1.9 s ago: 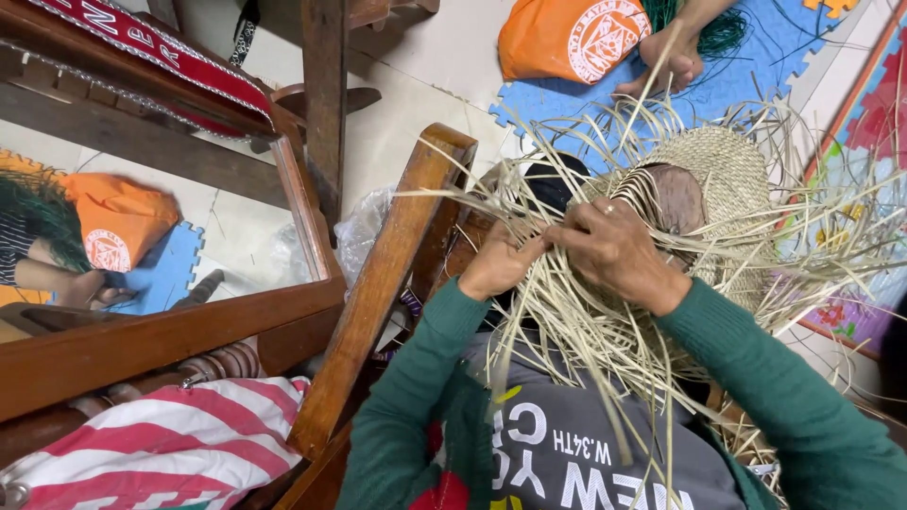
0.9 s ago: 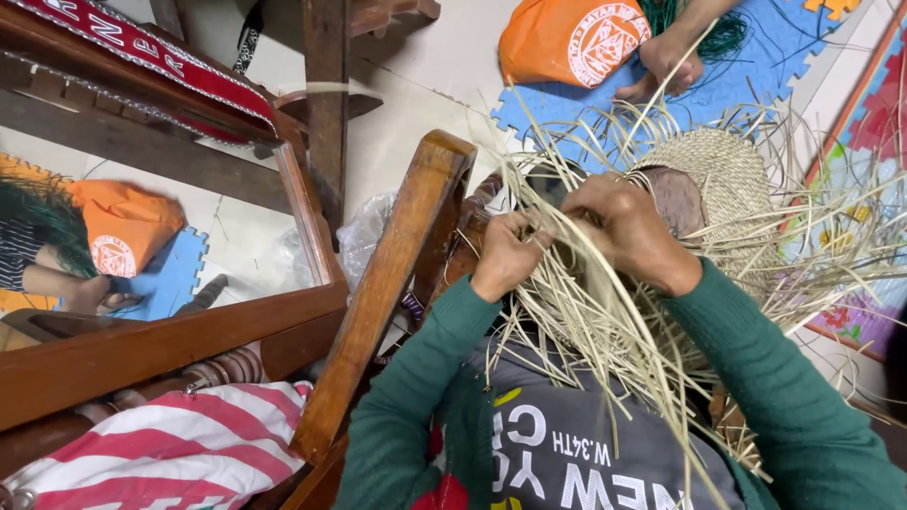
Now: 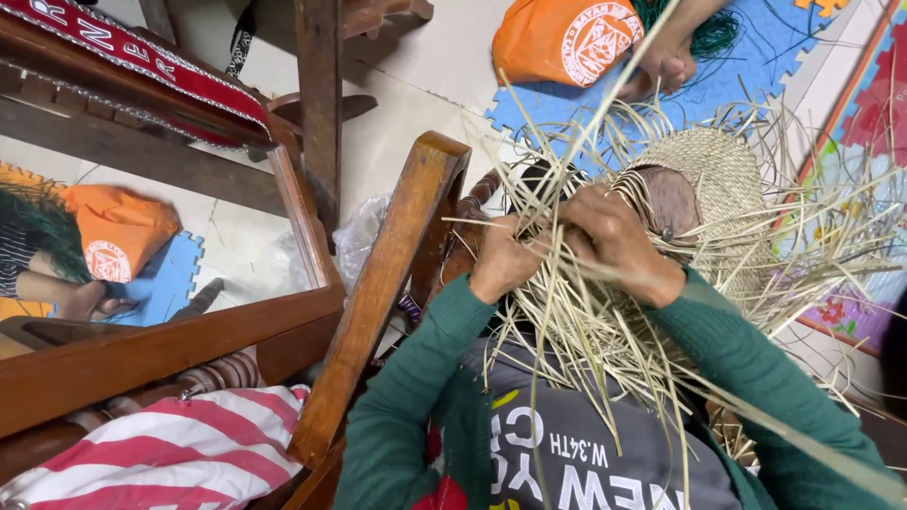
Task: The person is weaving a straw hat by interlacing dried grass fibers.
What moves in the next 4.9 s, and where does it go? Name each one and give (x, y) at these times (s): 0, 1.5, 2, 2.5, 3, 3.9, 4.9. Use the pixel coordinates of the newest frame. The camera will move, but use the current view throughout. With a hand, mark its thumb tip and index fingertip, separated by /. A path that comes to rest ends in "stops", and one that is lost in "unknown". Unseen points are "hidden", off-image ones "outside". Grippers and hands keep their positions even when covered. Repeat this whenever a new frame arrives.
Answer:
left hand: (553, 231)/(554, 240) (558, 240)/(557, 238) (556, 238)/(559, 225) (552, 223)/(552, 227) (568, 224)/(560, 230) (560, 225)/(552, 236) (571, 225)/(562, 235)
right hand: (556, 234)/(555, 223) (567, 228)/(565, 223) (538, 209)/(529, 198) (556, 248)/(553, 252) (584, 244)/(582, 234) (581, 239)/(577, 243) (595, 213)/(588, 221)

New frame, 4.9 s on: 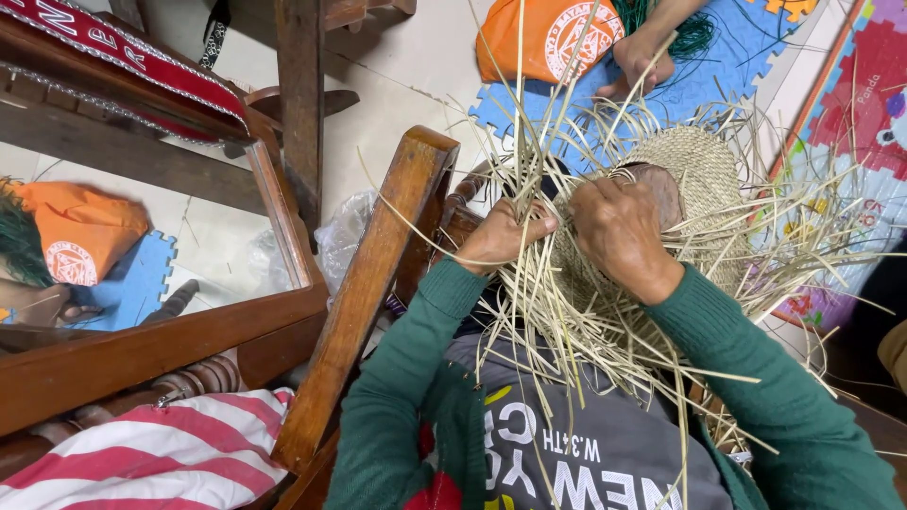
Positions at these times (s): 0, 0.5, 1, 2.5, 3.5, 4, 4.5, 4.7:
left hand: (563, 219)/(552, 229) (556, 221)/(555, 213) (554, 228)/(558, 224) (569, 223)/(554, 225) (519, 219)/(532, 245) (530, 251)/(511, 253) (597, 214)/(586, 216) (581, 213)/(579, 214)
right hand: (586, 207)/(579, 215) (582, 227)/(571, 215) (572, 229)/(557, 234) (546, 250)/(555, 231) (533, 331)/(513, 310) (539, 322)/(520, 307) (545, 318)/(520, 308) (546, 318)/(520, 308)

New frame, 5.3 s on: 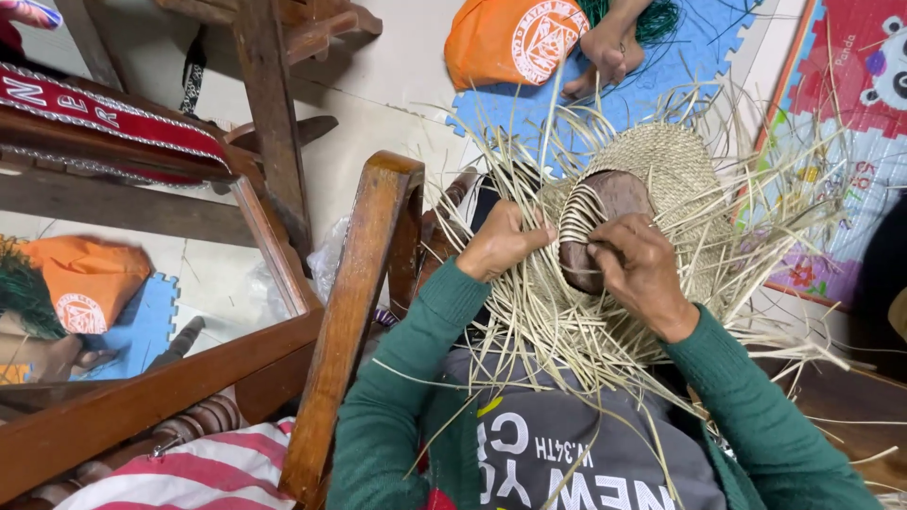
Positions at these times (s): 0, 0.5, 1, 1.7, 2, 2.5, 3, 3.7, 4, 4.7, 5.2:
left hand: (557, 228)/(524, 247) (562, 236)/(528, 250) (555, 233)/(540, 241) (555, 228)/(517, 249) (557, 223)/(550, 240) (555, 221)/(540, 240) (543, 237)/(514, 261) (540, 235)/(538, 242) (536, 235)/(533, 246) (534, 255)/(514, 254) (523, 235)/(513, 236)
right hand: (592, 244)/(590, 240) (584, 229)/(586, 248) (598, 176)/(584, 179) (558, 231)/(554, 235) (550, 223)/(558, 227) (526, 273)/(524, 278) (498, 342)/(475, 343) (550, 239)/(544, 236) (598, 230)/(596, 240) (550, 226)/(546, 234) (583, 275)/(582, 242)

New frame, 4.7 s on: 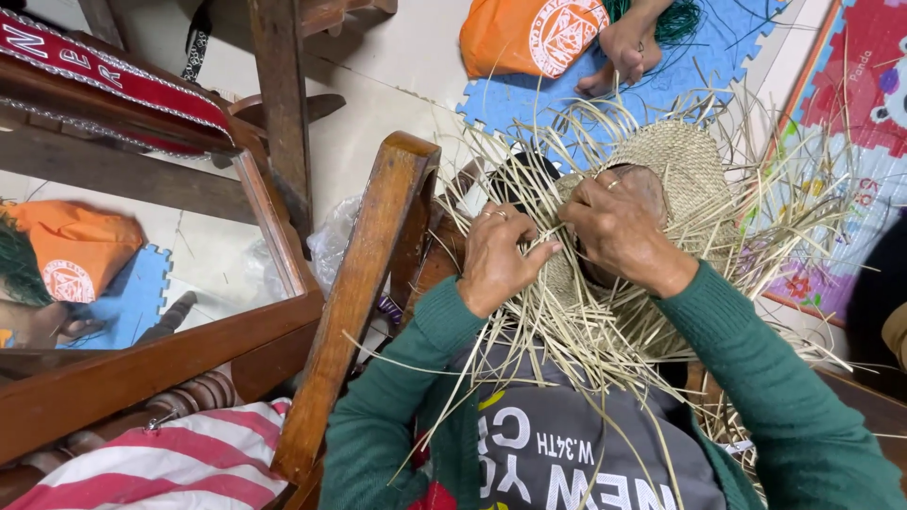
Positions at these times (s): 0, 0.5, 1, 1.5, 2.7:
left hand: (552, 246)/(532, 243) (543, 225)/(531, 226) (552, 233)/(563, 235) (548, 230)/(531, 253) (561, 230)/(554, 229)
right hand: (572, 217)/(567, 225) (599, 270)/(602, 236) (578, 196)/(568, 201) (557, 229)/(562, 217) (576, 215)/(575, 218)

